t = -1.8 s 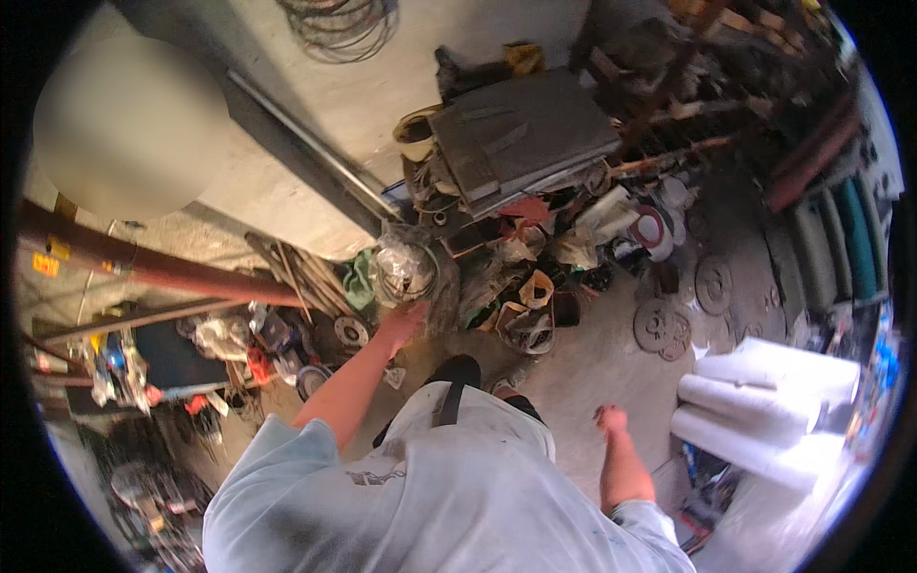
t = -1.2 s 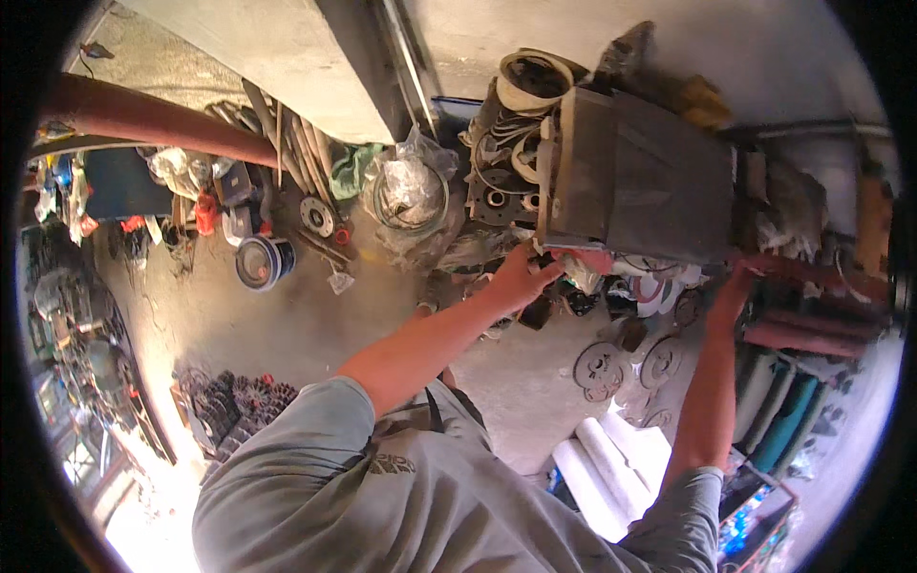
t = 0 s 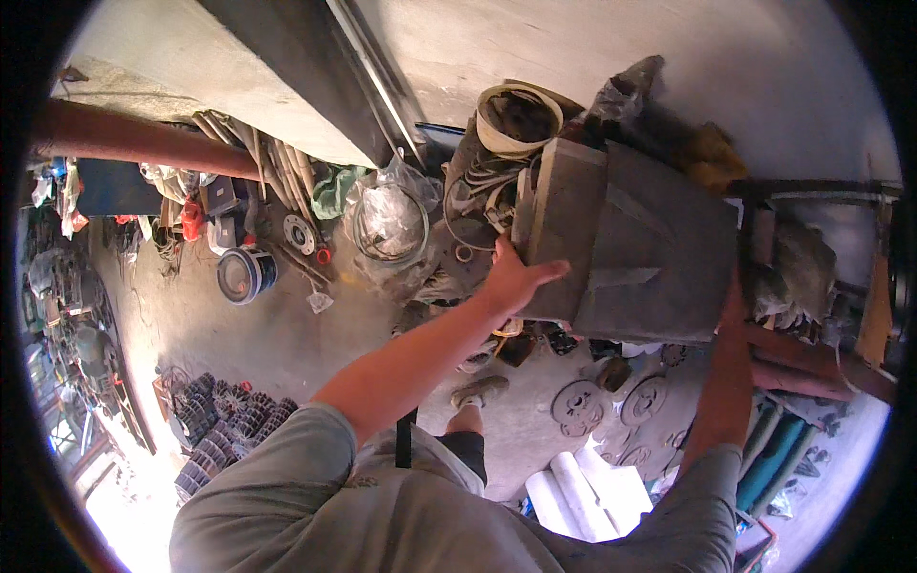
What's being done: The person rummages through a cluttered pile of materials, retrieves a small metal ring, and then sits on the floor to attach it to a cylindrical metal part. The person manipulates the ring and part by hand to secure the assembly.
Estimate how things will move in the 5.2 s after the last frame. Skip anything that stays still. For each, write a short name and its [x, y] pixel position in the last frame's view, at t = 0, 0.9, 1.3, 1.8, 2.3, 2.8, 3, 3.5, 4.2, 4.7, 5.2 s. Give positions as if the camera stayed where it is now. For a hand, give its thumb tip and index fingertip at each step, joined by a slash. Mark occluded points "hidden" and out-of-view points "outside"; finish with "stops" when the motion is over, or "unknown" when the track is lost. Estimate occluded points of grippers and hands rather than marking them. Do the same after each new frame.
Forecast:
gray cloth-covered box: [630, 241] [620, 424] [531, 413] [521, 337] [513, 329] [506, 321] stops
red plastic bag: [555, 329] [555, 329] [555, 329] [555, 329] [555, 329] [555, 329] [555, 329] [608, 282] [634, 284] [638, 288] [645, 306]
left hand: [559, 264]/[519, 237] [509, 469]/[469, 390] [449, 425]/[432, 385] [461, 323]/[453, 305] [461, 310]/[448, 295] [463, 321]/[438, 298] [421, 342]/[407, 326] [320, 425]/[314, 424] [589, 278]/[597, 272] [581, 238]/[582, 237] [607, 227]/[611, 219]
right hand: [734, 262]/[725, 257] [722, 436]/[706, 415] [590, 430]/[574, 424] [560, 345]/[546, 346] [553, 339]/[544, 342] [516, 399]/[524, 384] [549, 357]/[587, 322] [621, 296]/[628, 284] [657, 320]/[661, 308] [648, 327]/[656, 316] [613, 296]/[639, 268]

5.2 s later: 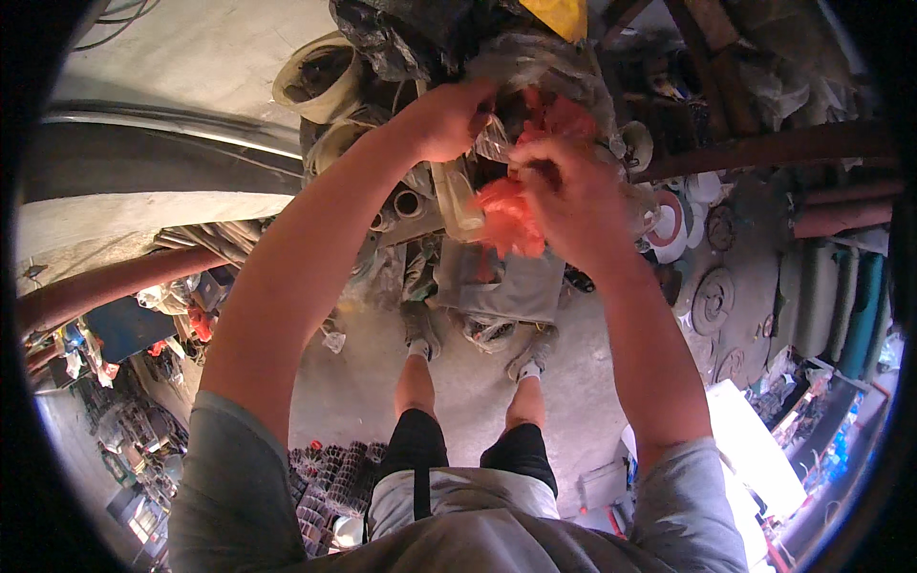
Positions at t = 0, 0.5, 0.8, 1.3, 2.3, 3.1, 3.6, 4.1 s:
clear zip bag with round metal part: [493, 138] [502, 141] [511, 148] [564, 183] [474, 256] [437, 312] [379, 312] [358, 319]
left hand: [485, 116]/[488, 103] [489, 125]/[486, 108] [506, 169]/[507, 122] [540, 213]/[508, 151] [439, 211]/[511, 229] [457, 360]/[459, 311] [377, 336]/[399, 305] [353, 343]/[369, 296]
right hand: [526, 195]/[535, 136] [503, 158]/[522, 136] [518, 166]/[537, 137] [563, 199]/[582, 161] [469, 333]/[505, 229] [477, 336]/[485, 317] [419, 314]/[422, 296] [394, 343]/[398, 325]

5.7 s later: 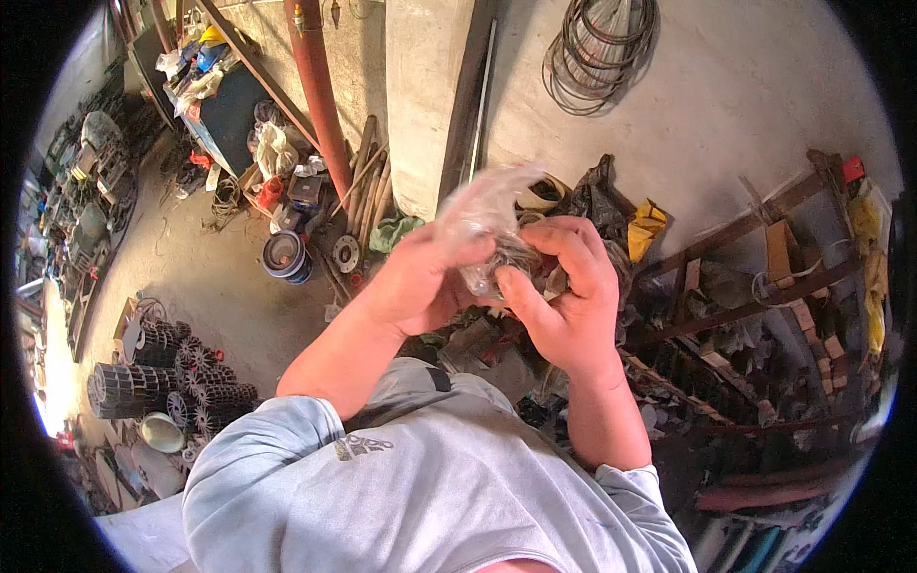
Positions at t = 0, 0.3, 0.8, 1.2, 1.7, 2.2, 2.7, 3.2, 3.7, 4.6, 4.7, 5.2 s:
clear zip bag with round metal part: [490, 236] [472, 219] [508, 230] [482, 269] [496, 318] [505, 283] hidden hidden hidden hidden hidden hidden
black plastic bag: [599, 201] [599, 201] [599, 201] [599, 201] [599, 201] [599, 201] [599, 201] [607, 212] [591, 218] [577, 229] [577, 229] [568, 241]
left hand: [490, 243]/[502, 205] [475, 223]/[491, 173] [481, 227]/[498, 187] [464, 283]/[476, 248] [490, 332]/[497, 308] [518, 275]/[523, 265] [543, 242]/[540, 220] [596, 227]/[591, 190] [575, 197]/[581, 187] [564, 207]/[571, 192] [566, 207]/[573, 192] [557, 226]/[562, 202]
right hand: [507, 276]/[530, 239] [507, 271]/[524, 227] [506, 255]/[506, 213] [485, 282]/[503, 232] [514, 300]/[519, 294] [512, 298]/[516, 292] [587, 228]/[602, 218] [566, 255]/[569, 251] [587, 271]/[593, 266] [577, 247]/[576, 241] [575, 243]/[573, 236] [552, 270]/[554, 266]

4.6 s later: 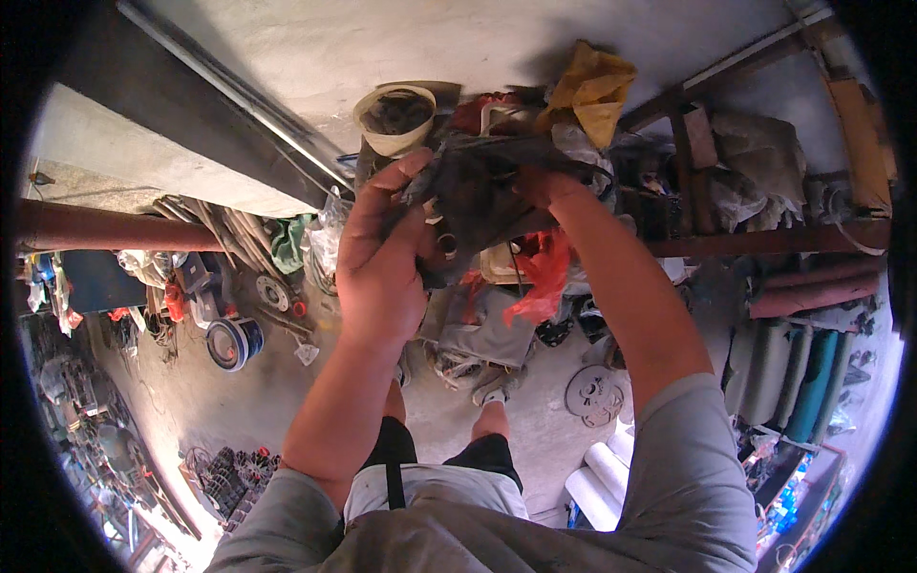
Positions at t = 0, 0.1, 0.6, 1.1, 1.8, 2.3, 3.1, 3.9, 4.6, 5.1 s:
red plastic bag: [542, 272] [542, 272] [542, 272] [542, 272] [542, 272] [585, 221] [529, 229] [499, 240] [535, 256] [535, 256]
black plastic bag: [480, 193] [481, 197] [469, 213] [516, 209] [519, 160] [516, 140] stops
small beige cup: [622, 232] [622, 232] [622, 232] [622, 232] [620, 230] [621, 337] [571, 398] [644, 263] [618, 217] [627, 223]
small crumpled clear bag: hidden hidden hidden hidden hidden hidden [555, 245] [555, 245] [524, 223] [516, 206]
large dusty translucent bag: [592, 251] [592, 251] [592, 251] [592, 251] [592, 251] [592, 251] [592, 251] [592, 251] [592, 251] [583, 223]
left hand: [419, 214]/[416, 159] [422, 215]/[419, 160] [433, 243]/[417, 179] [501, 244]/[497, 173] [501, 142]/[505, 110] [560, 291]/[595, 245] [488, 243]/[493, 210] [520, 281]/[506, 255] [517, 218]/[506, 205] [491, 196]/[489, 182]
right hand: [500, 170]/[494, 156] [493, 169]/[486, 154] [480, 234]/[481, 215] [592, 327]/[599, 313] [603, 249]/[604, 243] [616, 354]/[620, 343] [574, 414]/[582, 397] [648, 282]/[655, 266] [627, 245]/[629, 227] [585, 262]/[590, 242]

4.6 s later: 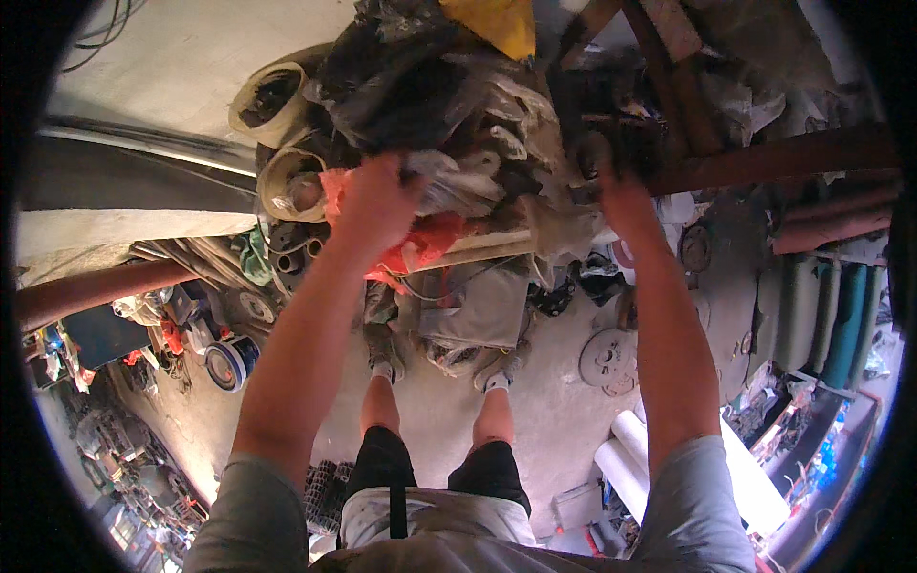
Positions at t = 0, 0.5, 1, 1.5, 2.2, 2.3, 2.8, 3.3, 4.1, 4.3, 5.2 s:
red plastic bag: [408, 236] [408, 236] [408, 236] [408, 236] [408, 236] [408, 236] [408, 236] [408, 236] [432, 240] [433, 239] [387, 204]
small crumpled clear bag: [451, 183] [426, 163] [433, 171] [433, 181] [398, 174] [403, 172] [396, 177] [552, 277] hidden hidden hidden
large dusty translucent bag: [545, 193] [530, 168] [534, 201] [534, 200] [518, 205] [517, 202] [524, 207] [530, 170] [554, 187] [562, 187] [532, 220]
left hand: [425, 180]/[412, 165] [372, 159]/[370, 141] [379, 182]/[383, 147] [405, 220]/[397, 172] [376, 198]/[362, 127] [382, 199]/[368, 118] [380, 210]/[368, 124] [548, 338]/[579, 295] [404, 260]/[400, 240] [402, 277]/[394, 252] [386, 231]/[341, 181]
right hand: [609, 189]/[609, 165] [540, 221]/[542, 193] [571, 204]/[571, 202] [558, 204]/[565, 158] [592, 261]/[575, 241] [593, 259]/[576, 240] [597, 278]/[589, 261] [532, 246]/[535, 238] [539, 253]/[520, 232] [559, 260]/[516, 237] [447, 241]/[443, 209]

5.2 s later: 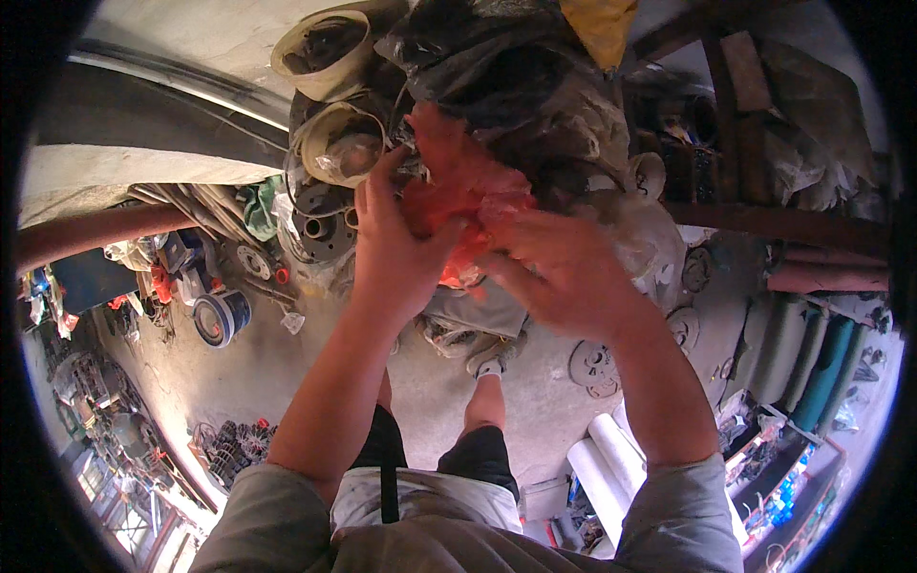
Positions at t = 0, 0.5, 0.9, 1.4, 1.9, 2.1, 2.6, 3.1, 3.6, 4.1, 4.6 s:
red plastic bag: [466, 193] [469, 226] [462, 227] [456, 208] [454, 215] [442, 211] [433, 209] [435, 210] [438, 206] [526, 213] [543, 246]
crumpled beige rag: hidden hidden hidden [517, 198] [523, 194] [526, 193] [533, 189] [558, 198] [540, 200] hidden hidden
left hand: [444, 216]/[403, 155] [439, 209]/[425, 176] [446, 164]/[436, 153] [414, 146]/[411, 137] [406, 154]/[399, 141] [388, 168]/[385, 149] [380, 175]/[379, 160] [376, 175]/[378, 159] [363, 179]/[358, 164] [567, 278]/[555, 235] [534, 280]/[515, 228]
right hand: [515, 240]/[515, 206] [526, 242]/[513, 218] [516, 227]/[508, 219] [541, 218]/[544, 157] [522, 198]/[520, 180] [530, 192]/[526, 183] [538, 196]/[541, 185] [566, 173]/[536, 162] [533, 215]/[530, 197] [571, 180]/[563, 161] [526, 225]/[526, 218]

